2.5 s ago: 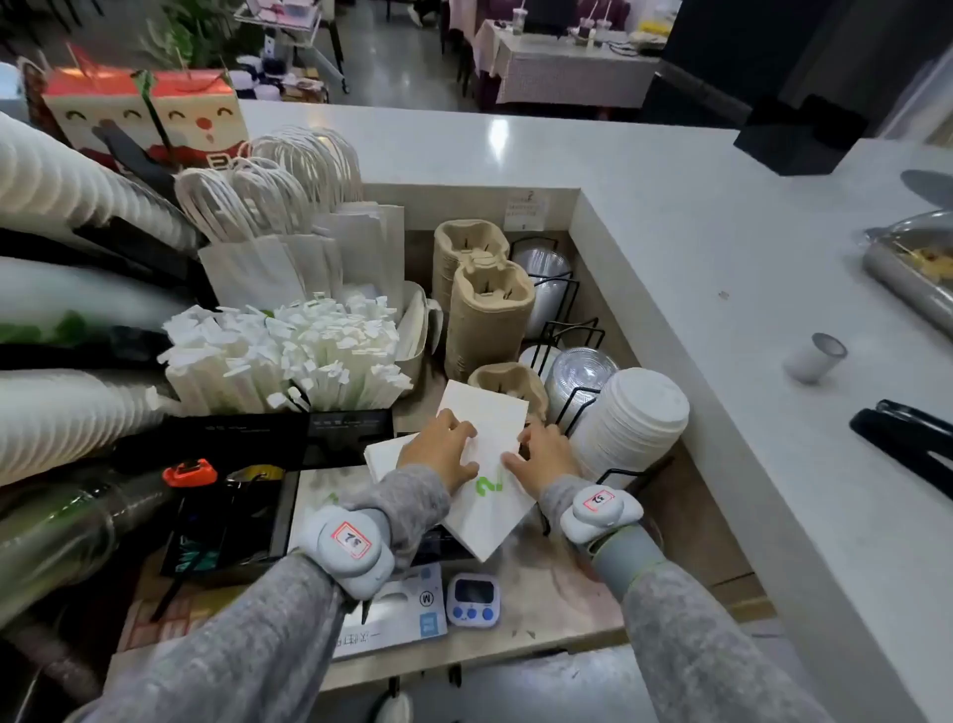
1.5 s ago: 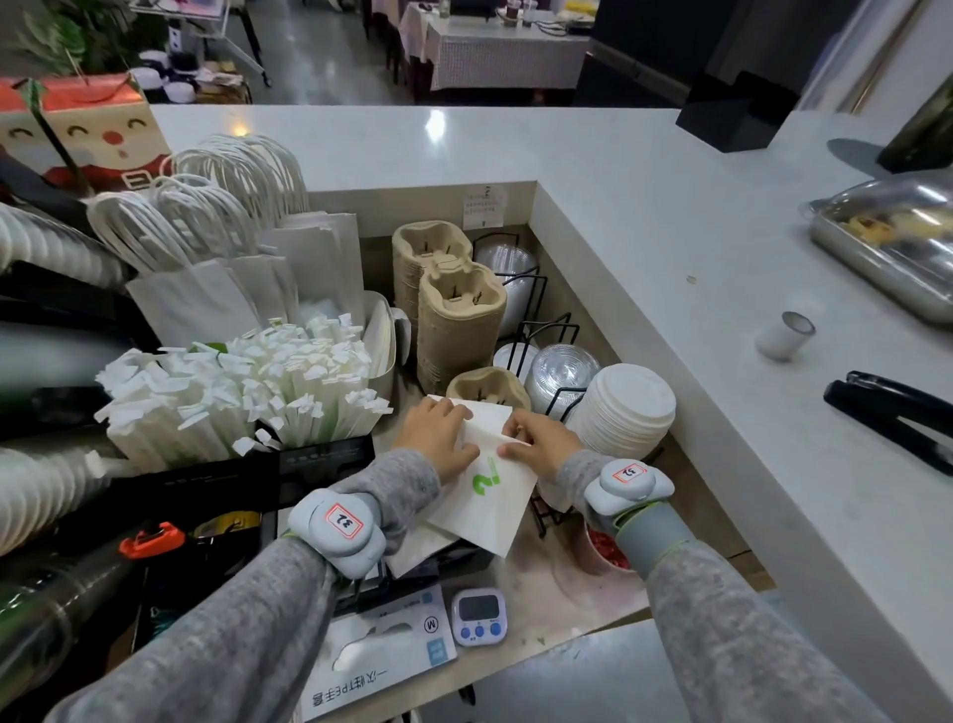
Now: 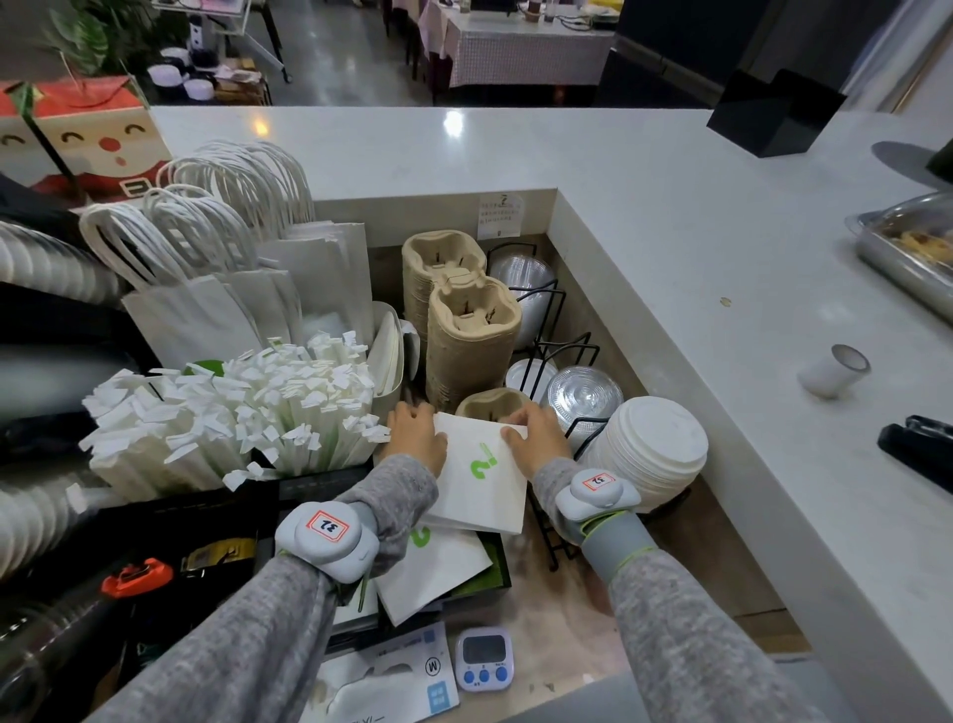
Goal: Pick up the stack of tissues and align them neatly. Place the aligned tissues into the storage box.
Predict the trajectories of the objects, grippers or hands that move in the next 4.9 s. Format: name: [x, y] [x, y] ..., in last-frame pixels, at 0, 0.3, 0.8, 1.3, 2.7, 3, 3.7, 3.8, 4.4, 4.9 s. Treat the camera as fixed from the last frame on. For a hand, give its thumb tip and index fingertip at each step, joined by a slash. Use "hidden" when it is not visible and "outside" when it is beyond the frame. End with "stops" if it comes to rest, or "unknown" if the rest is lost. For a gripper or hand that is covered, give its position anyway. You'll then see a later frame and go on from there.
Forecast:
stack of white tissues with green logo: [476, 473] [478, 474] [483, 472] [477, 481] [420, 534] [421, 534] [431, 530] [434, 529] [419, 495] [422, 488]
left hand: [437, 430]/[426, 413] [441, 436]/[421, 427] [446, 438]/[423, 423] [437, 453]/[414, 442] [369, 534]/[342, 522] [377, 535]/[344, 525] [409, 534]/[381, 516] [407, 534]/[384, 517] [389, 532]/[371, 490] [443, 514]/[366, 462]
right hand: [506, 426]/[508, 424] [510, 434]/[530, 424] [506, 443]/[534, 442] [499, 448]/[523, 442] [437, 495]/[465, 498] [437, 493]/[465, 496] [440, 480]/[458, 491] [440, 465]/[450, 474] [454, 440]/[449, 439] [450, 447]/[442, 447]

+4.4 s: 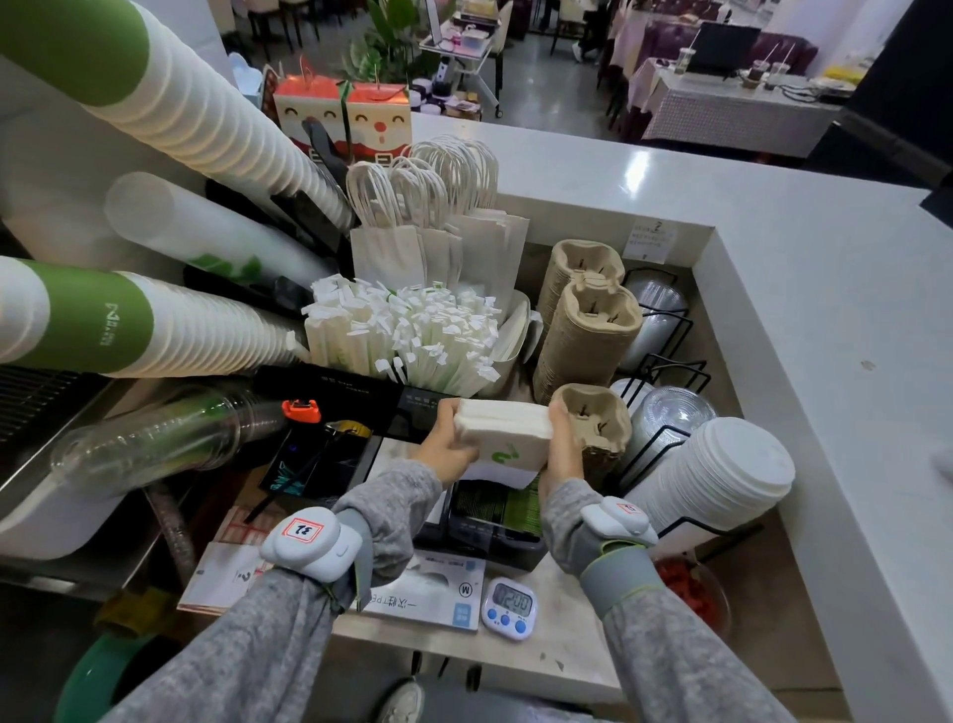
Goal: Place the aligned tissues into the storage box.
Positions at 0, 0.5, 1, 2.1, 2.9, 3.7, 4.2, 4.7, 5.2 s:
stack of white tissues with green logo: [503, 435] [509, 428] [508, 431] [429, 449] [414, 457] [419, 460] [422, 456] [418, 451] [415, 454]
left hand: [473, 449]/[469, 414] [520, 446]/[472, 393] [513, 444]/[471, 397] [420, 419]/[383, 396] [396, 444]/[377, 416] [400, 462]/[390, 423] [400, 460]/[394, 414] [402, 457]/[409, 422] [404, 452]/[409, 437]
right hand: [546, 402]/[542, 408] [542, 405]/[534, 407] [537, 401]/[534, 411] [450, 429]/[469, 422] [425, 448]/[465, 435] [431, 462]/[464, 437] [432, 467]/[464, 434] [425, 451]/[452, 414] [422, 447]/[431, 448]

